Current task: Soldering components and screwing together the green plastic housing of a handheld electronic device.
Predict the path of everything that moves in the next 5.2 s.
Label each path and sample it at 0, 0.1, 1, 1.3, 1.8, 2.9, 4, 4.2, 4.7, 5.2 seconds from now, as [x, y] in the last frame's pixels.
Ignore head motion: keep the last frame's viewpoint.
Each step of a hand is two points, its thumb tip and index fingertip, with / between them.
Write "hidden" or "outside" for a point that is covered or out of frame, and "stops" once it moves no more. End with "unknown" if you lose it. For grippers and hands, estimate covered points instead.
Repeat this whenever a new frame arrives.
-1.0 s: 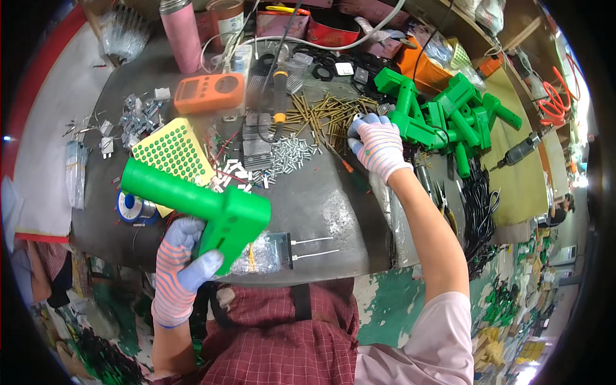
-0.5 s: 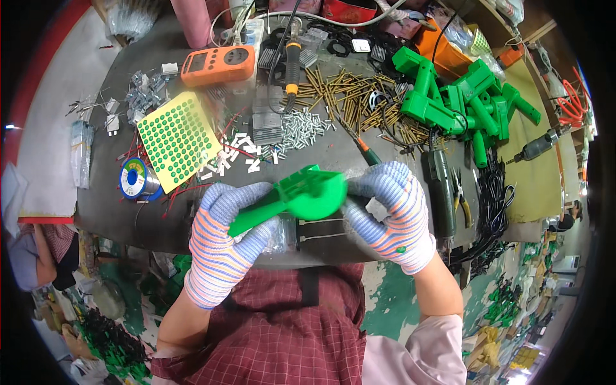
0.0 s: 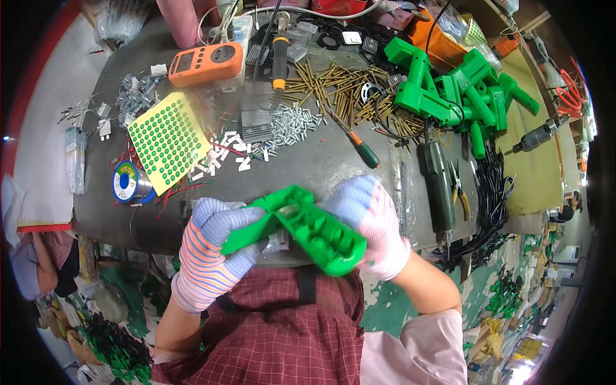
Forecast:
green plastic housing: [294, 219] [292, 214] [299, 183] [304, 180] [369, 214] [324, 216] [318, 216] stops
dark green electric screwdriver: [438, 188] [438, 188] [438, 188] [438, 188] [438, 188] [438, 188] [435, 238] [422, 235] [418, 235] [416, 230]
long brass screw: hidden hidden [319, 196] [304, 194] hidden hidden hidden hidden hidden hidden
left hand: [261, 242]/[255, 214] [259, 243]/[254, 214] [284, 221]/[264, 201] [284, 225]/[268, 200] [288, 257]/[269, 189] [304, 254]/[297, 209] [294, 252]/[289, 212] stops
right hand: [316, 226]/[322, 211] [327, 204]/[328, 187] [322, 205]/[329, 190] [322, 221]/[342, 203] [362, 259]/[375, 223] [293, 276]/[343, 216] [489, 227]/[472, 203] [473, 224]/[458, 211] [469, 223]/[456, 210] [466, 220]/[452, 202]

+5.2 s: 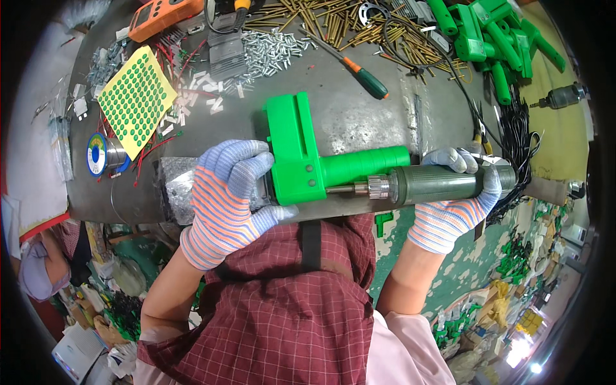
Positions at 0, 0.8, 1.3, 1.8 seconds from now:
dark green electric screwdriver: [438, 182] [438, 191] [441, 157] [438, 152]
left hand: [286, 210]/[270, 160] [291, 206]/[267, 158] [274, 123]/[253, 97] [289, 127]/[259, 105]
right hand: [498, 176]/[481, 150] [497, 187]/[483, 154] [507, 151]/[488, 112] [495, 136]/[477, 118]

